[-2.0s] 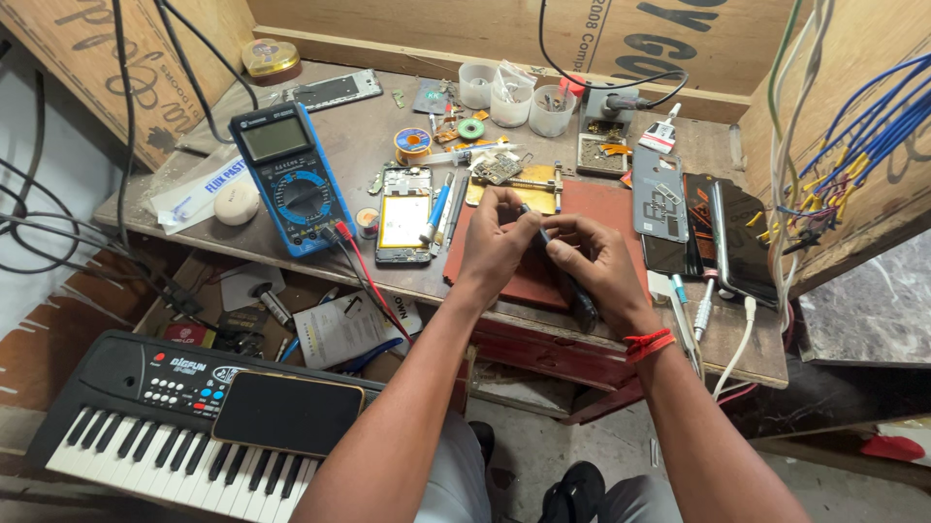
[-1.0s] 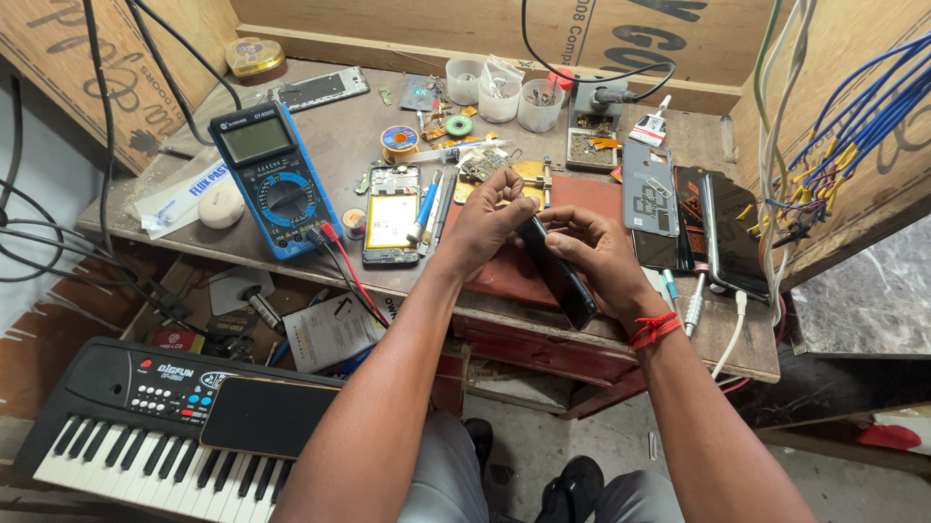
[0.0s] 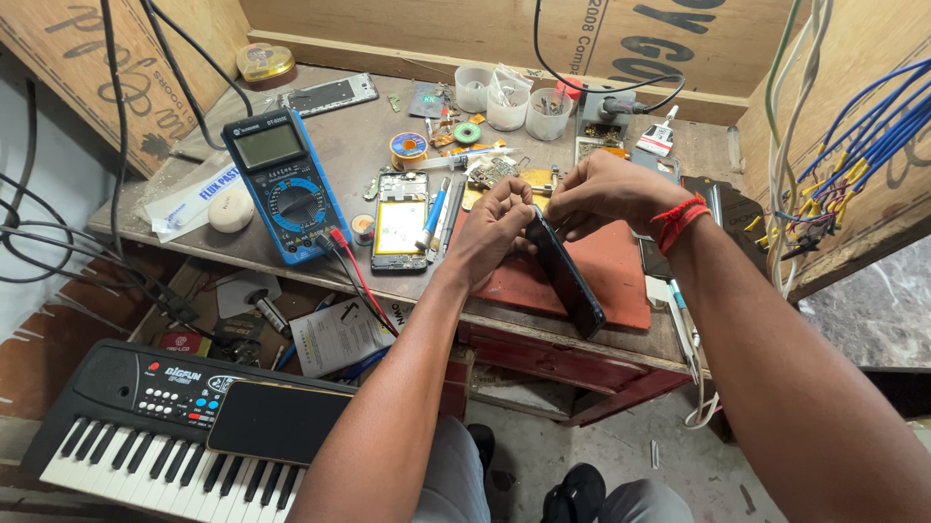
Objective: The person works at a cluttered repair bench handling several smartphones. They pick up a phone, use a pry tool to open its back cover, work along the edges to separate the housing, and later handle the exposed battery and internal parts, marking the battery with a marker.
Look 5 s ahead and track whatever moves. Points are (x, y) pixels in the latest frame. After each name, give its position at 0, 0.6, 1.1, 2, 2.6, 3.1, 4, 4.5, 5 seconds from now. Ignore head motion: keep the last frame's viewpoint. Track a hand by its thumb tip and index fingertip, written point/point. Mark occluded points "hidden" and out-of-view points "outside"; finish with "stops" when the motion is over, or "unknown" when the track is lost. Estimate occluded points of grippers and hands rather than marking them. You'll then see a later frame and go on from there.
black smartphone with cracked screen: (564, 273) (563, 274) (561, 275) (558, 273) (562, 274) (561, 274) (553, 254) (554, 253) (567, 250)
left hand: (533, 208)/(531, 202) (533, 206)/(532, 201) (533, 196)/(530, 202) (529, 197)/(529, 202) (534, 206)/(529, 205) (534, 204)/(529, 204) (549, 308)/(547, 263) (554, 306)/(550, 270) (562, 309)/(560, 264)
right hand: (549, 210)/(553, 221) (539, 200)/(547, 214) (536, 209)/(534, 226) (533, 208)/(537, 222) (594, 251)/(577, 234) (592, 337)/(588, 281) (557, 321)/(554, 260) (553, 313)/(553, 259) (549, 305)/(560, 256)

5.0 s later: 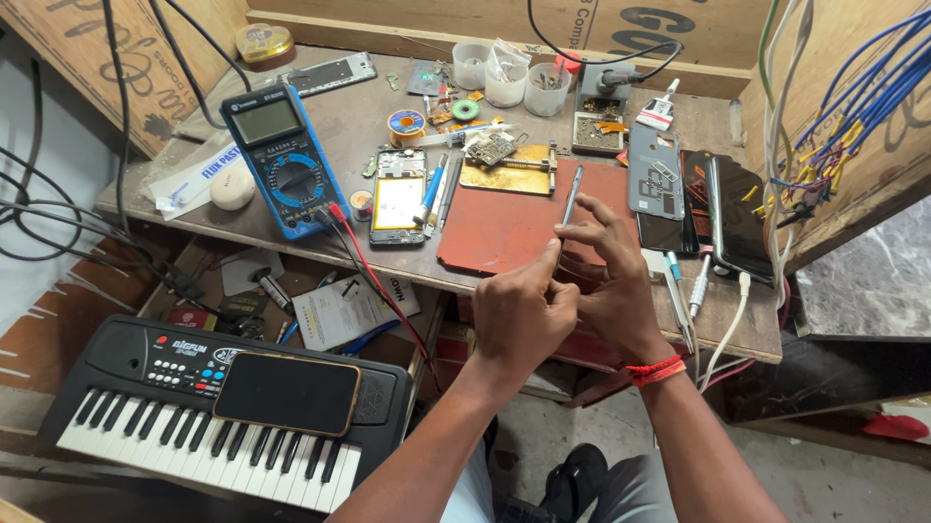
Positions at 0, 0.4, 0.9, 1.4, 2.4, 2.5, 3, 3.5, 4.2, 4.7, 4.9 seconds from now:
left hand: (559, 284)/(557, 239) (552, 278)/(551, 235) (549, 275)/(552, 233) (538, 282)/(542, 236) (541, 305)/(544, 231) (541, 304)/(545, 231) (541, 300)/(548, 235) (548, 298)/(549, 236) stops
right hand: (546, 280)/(557, 230) (543, 277)/(556, 229) (547, 277)/(557, 226) (556, 292)/(552, 222) (565, 276)/(558, 221) (563, 279)/(559, 223) (558, 287)/(555, 225) stops

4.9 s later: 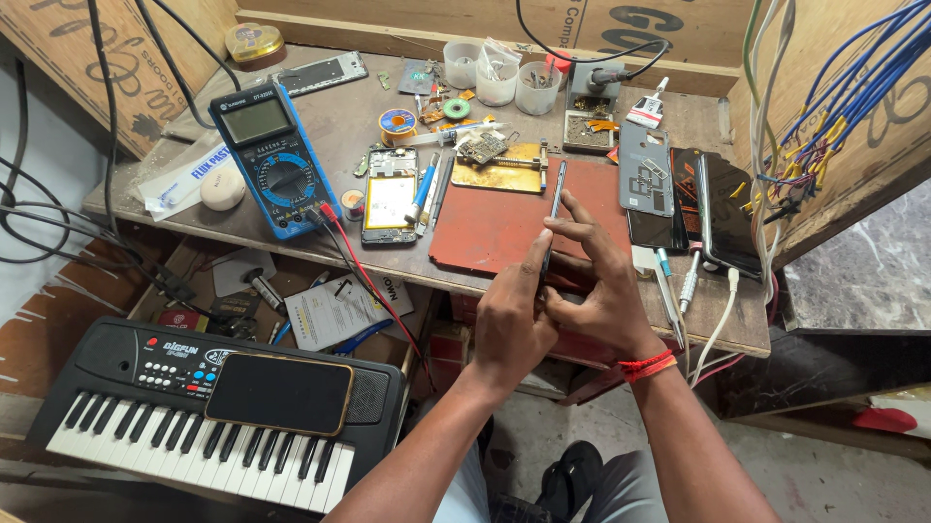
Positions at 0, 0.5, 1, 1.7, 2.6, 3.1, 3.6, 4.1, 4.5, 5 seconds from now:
black smartphone with cracked screen: (551, 224) (553, 225) (545, 224) (545, 226) (548, 227) (516, 210) (532, 204) (520, 204) (550, 212) (549, 229)
left hand: (546, 293)/(541, 229) (538, 300)/(540, 229) (530, 299)/(533, 227) (533, 299)/(535, 227) (545, 306)/(531, 227) (490, 250)/(502, 232) (515, 247)/(530, 208) (501, 251)/(519, 218) (529, 252)/(539, 207) (551, 224)/(517, 167)
right hand: (551, 291)/(548, 222) (556, 287)/(551, 222) (548, 291)/(542, 219) (542, 294)/(542, 218) (562, 281)/(548, 214) (604, 238)/(600, 235) (602, 234)/(598, 228) (605, 241)/(607, 237) (566, 255)/(572, 203) (572, 247)/(566, 212)

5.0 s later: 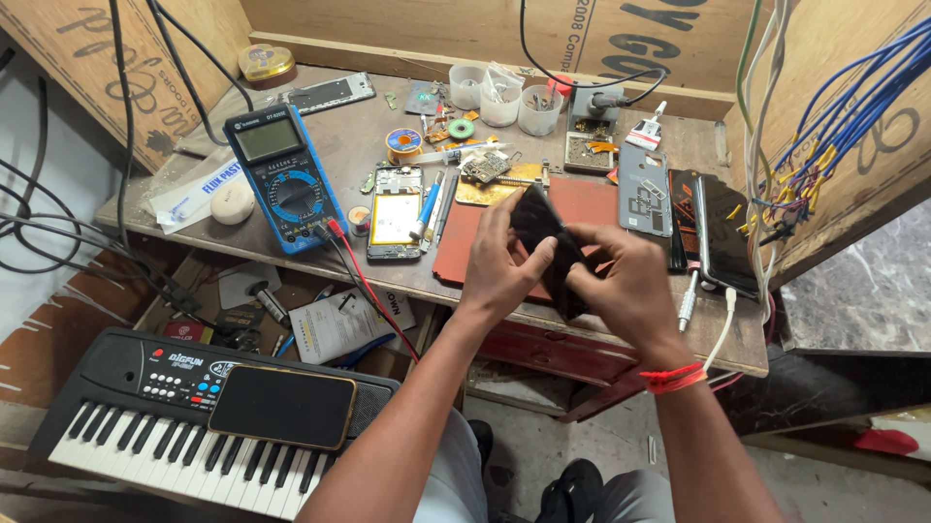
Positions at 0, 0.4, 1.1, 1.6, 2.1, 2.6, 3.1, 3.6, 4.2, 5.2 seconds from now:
black smartphone with cracked screen: (550, 247) (545, 252) (552, 258) (552, 259) (556, 262) (553, 261) (556, 262) stops
left hand: (552, 242)/(519, 185) (544, 238)/(511, 189) (532, 220)/(516, 189) (520, 198)/(515, 191) (520, 208)/(516, 194) (517, 211)/(522, 194) (511, 218)/(529, 194) (513, 233)/(531, 193) (513, 230)/(532, 188) (526, 236)/(534, 192)
right hand: (573, 264)/(567, 230) (558, 258)/(553, 242) (533, 210)/(523, 192) (533, 210)/(528, 186) (532, 192)/(528, 192) (539, 206)/(524, 193) (537, 207)/(526, 197) (528, 205)/(526, 199) (529, 209)/(527, 200) (529, 214)/(537, 200)

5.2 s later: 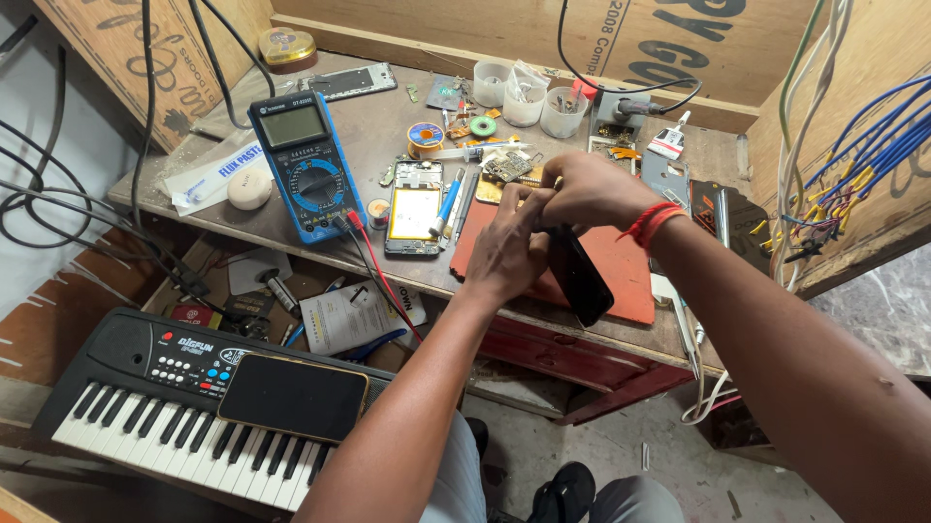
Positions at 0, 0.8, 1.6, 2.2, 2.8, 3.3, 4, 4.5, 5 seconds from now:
black smartphone with cracked screen: (576, 270) (568, 265) (570, 268) (569, 272) (558, 272) stops
left hand: (541, 238)/(554, 194) (543, 210)/(535, 204) (542, 206)/(533, 202) (547, 199)/(531, 200) (543, 201)/(523, 202) (542, 207)/(538, 201) (544, 206)/(536, 200) (550, 203)/(555, 197) (556, 201)/(555, 213)
right hand: (546, 216)/(554, 203) (551, 205)/(541, 195) (545, 193)/(546, 196) (538, 193)/(546, 195) (538, 192)/(543, 196) (558, 190)/(557, 187) (565, 253)/(554, 222) (573, 260)/(558, 225) (572, 269)/(538, 216)

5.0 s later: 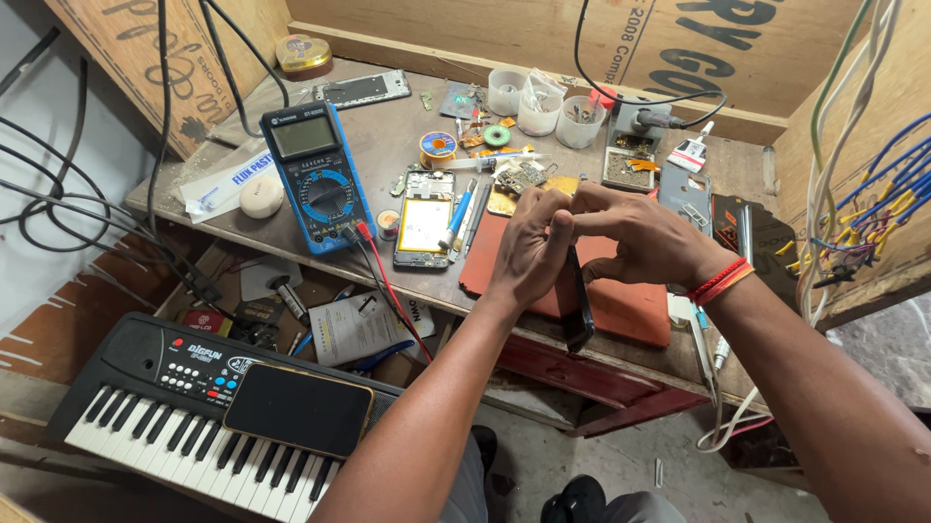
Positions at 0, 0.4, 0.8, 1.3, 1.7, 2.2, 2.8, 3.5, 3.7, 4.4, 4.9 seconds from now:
black smartphone with cracked screen: (572, 285) (574, 283) (577, 282) (571, 283) (569, 283) (576, 278) (589, 236) (583, 250) (579, 251) (592, 271) (603, 275)
left hand: (570, 215)/(569, 226) (565, 210)/(572, 214) (569, 223)/(570, 211) (564, 221)/(564, 203) (564, 222)/(563, 206) (550, 220)/(564, 185) (542, 214)/(553, 170) (564, 224)/(550, 179) (559, 217)/(542, 183) (568, 232)/(551, 209) (575, 238)/(558, 214)
right hand: (585, 283)/(551, 229) (590, 279)/(572, 221) (577, 334)/(591, 264) (568, 351)/(581, 279) (584, 341)/(585, 279) (577, 339)/(590, 275) (634, 275)/(629, 250) (568, 266)/(580, 217) (562, 264)/(566, 220) (577, 261)/(562, 212) (575, 252)/(558, 216)

